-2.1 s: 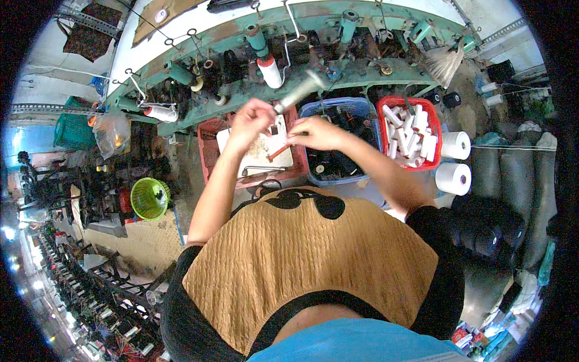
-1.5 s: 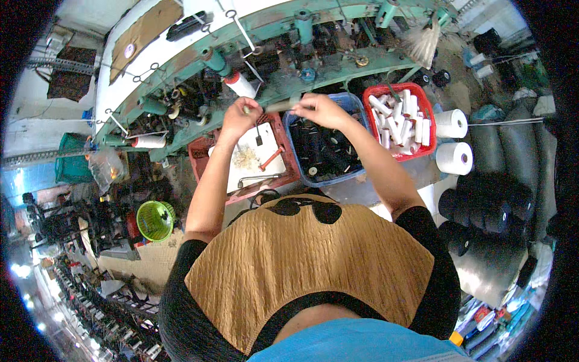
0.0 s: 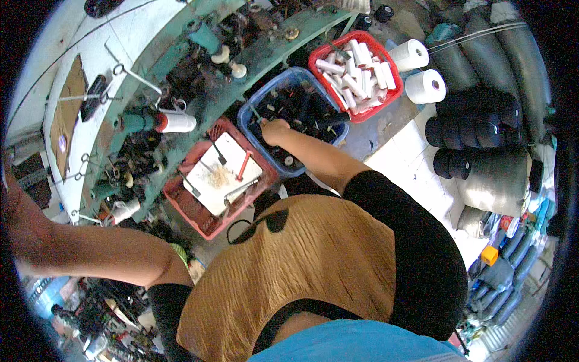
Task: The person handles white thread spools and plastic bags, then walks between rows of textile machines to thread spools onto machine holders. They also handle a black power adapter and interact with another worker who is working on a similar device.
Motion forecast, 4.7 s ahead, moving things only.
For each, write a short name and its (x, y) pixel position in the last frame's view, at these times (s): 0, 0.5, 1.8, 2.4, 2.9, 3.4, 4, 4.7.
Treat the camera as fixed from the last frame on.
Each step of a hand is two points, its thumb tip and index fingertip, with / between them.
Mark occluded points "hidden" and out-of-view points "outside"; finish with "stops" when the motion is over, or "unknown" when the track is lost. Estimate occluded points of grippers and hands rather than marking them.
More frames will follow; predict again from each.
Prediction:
white thread spool with red ends: (176, 122) (176, 122) (181, 197) (165, 224) (179, 280) (251, 206) hidden hidden
red empty bobbin: (243, 166) (243, 166) (243, 166) (243, 166) (243, 166) (243, 166) (243, 166) (187, 220)
left hand: (27, 126)/(24, 109) (201, 160)/(199, 150) (178, 192)/(195, 169) (155, 211)/(174, 183) (174, 280)/(194, 243) (271, 175)/(270, 162) (265, 178)/(260, 177) (170, 204)/(173, 203)
right hand: (271, 133)/(267, 122) (324, 136)/(327, 135) (187, 141)/(188, 139) (163, 155)/(178, 153) (171, 202)/(186, 226) (232, 198)/(240, 194) (336, 170)/(341, 171) (287, 181)/(290, 178)

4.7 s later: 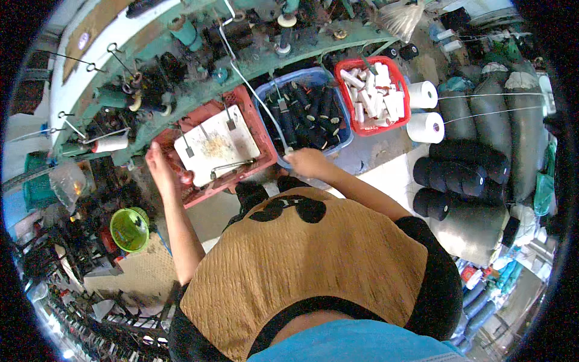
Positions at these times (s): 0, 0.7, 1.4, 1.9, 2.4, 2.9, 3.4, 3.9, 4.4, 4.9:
red empty bobbin: (176, 172) (189, 113) (183, 134) (185, 102) (212, 77) (211, 64) stops
black thread snips: hidden hidden hidden hidden hidden hidden hidden hidden (192, 173) (156, 182)
left hand: (167, 147)/(170, 147) (191, 148)/(186, 146) (183, 158)/(180, 158) (189, 142)/(187, 139) (191, 82)/(187, 80) (211, 54)/(203, 59) outside unknown
right hand: (291, 164)/(293, 163) (222, 148)/(224, 146) (193, 152)/(195, 147) (206, 135)/(205, 132) (236, 98)/(230, 92) (233, 94)/(225, 81) (219, 115)/(209, 99) (246, 142)/(238, 131) (214, 154)/(215, 149) (243, 167)/(244, 162)

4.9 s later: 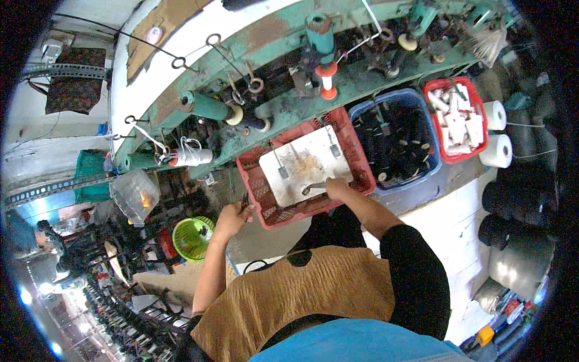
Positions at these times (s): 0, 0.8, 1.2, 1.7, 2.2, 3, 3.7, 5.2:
black thread snips: (244, 203) (258, 203) (252, 212) (242, 203) (239, 209) (229, 276) hidden hidden
L-shaped metal wrench: (315, 186) (359, 60) (362, 67) (363, 76) (361, 62) hidden hidden hidden
left hand: (253, 205)/(246, 214) (269, 207)/(260, 213) (264, 215)/(259, 222) (254, 205)/(246, 214) (251, 211)/(243, 221) (241, 281)/(238, 273) (212, 327)/(211, 323) (110, 340)/(108, 342)
right hand: (332, 190)/(333, 184) (372, 81)/(367, 69) (370, 87)/(363, 77) (372, 96)/(368, 83) (369, 83)/(364, 69) (269, 239)/(268, 231) (237, 230)/(242, 222) (134, 273)/(135, 270)

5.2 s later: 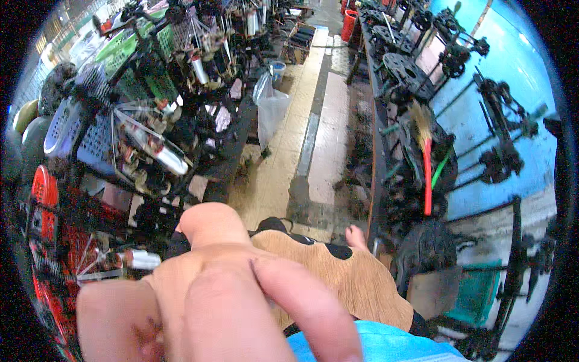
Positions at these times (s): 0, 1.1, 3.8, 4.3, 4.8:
black thread snips: hidden (347, 54) (300, 12) stops
left hand: outside (344, 25)/(343, 20) (302, 11)/(301, 13) stops
right hand: (346, 229)/(348, 231) (352, 54)/(350, 55) unknown

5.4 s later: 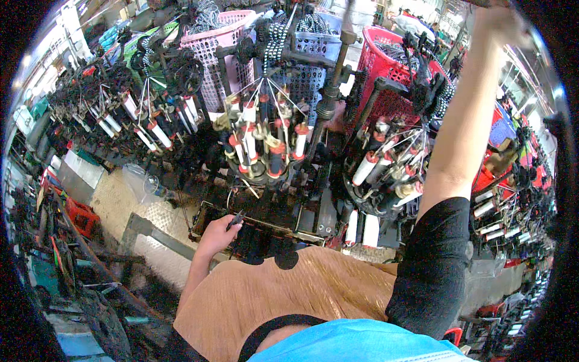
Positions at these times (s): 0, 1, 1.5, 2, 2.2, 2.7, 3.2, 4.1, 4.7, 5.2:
black thread snips: (235, 221) (236, 228) (240, 229) (217, 223) (200, 229) (182, 230) (219, 209) (400, 332) (460, 326) (495, 307)
dark metal machine lever: hidden hidden hidden hidden outside (169, 4) hidden hidden hidden hidden
left hand: (238, 225)/(238, 223) (239, 232)/(237, 232) (244, 235)/(241, 235) (220, 229)/(218, 229) (203, 233)/(202, 233) (184, 234)/(185, 234) (218, 214)/(221, 211) (396, 336)/(396, 332) (458, 324)/(458, 325) (492, 295)/(491, 296)

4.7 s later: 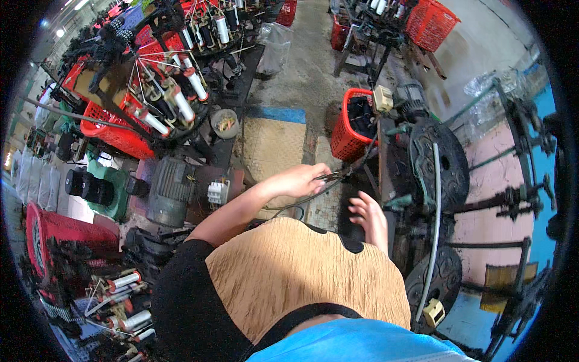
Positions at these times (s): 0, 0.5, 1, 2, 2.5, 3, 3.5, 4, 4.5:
black thread snips: (329, 176) (323, 70) (261, 37) hidden hidden hidden hidden hidden hidden
white thread spool with red ends: hidden hidden hidden hidden hidden (233, 18) (233, 18) (233, 18) outside
left hand: (323, 184)/(326, 178) (299, 80)/(301, 79) (242, 52)/(240, 54) (248, 34)/(243, 38) (249, 28)/(244, 32) (243, 33)/(235, 35) (258, 23)/(260, 29) (241, 21)/(232, 25) outside
right hand: (373, 205)/(366, 194) (337, 56)/(324, 65) (264, 35)/(263, 36) outside unknown

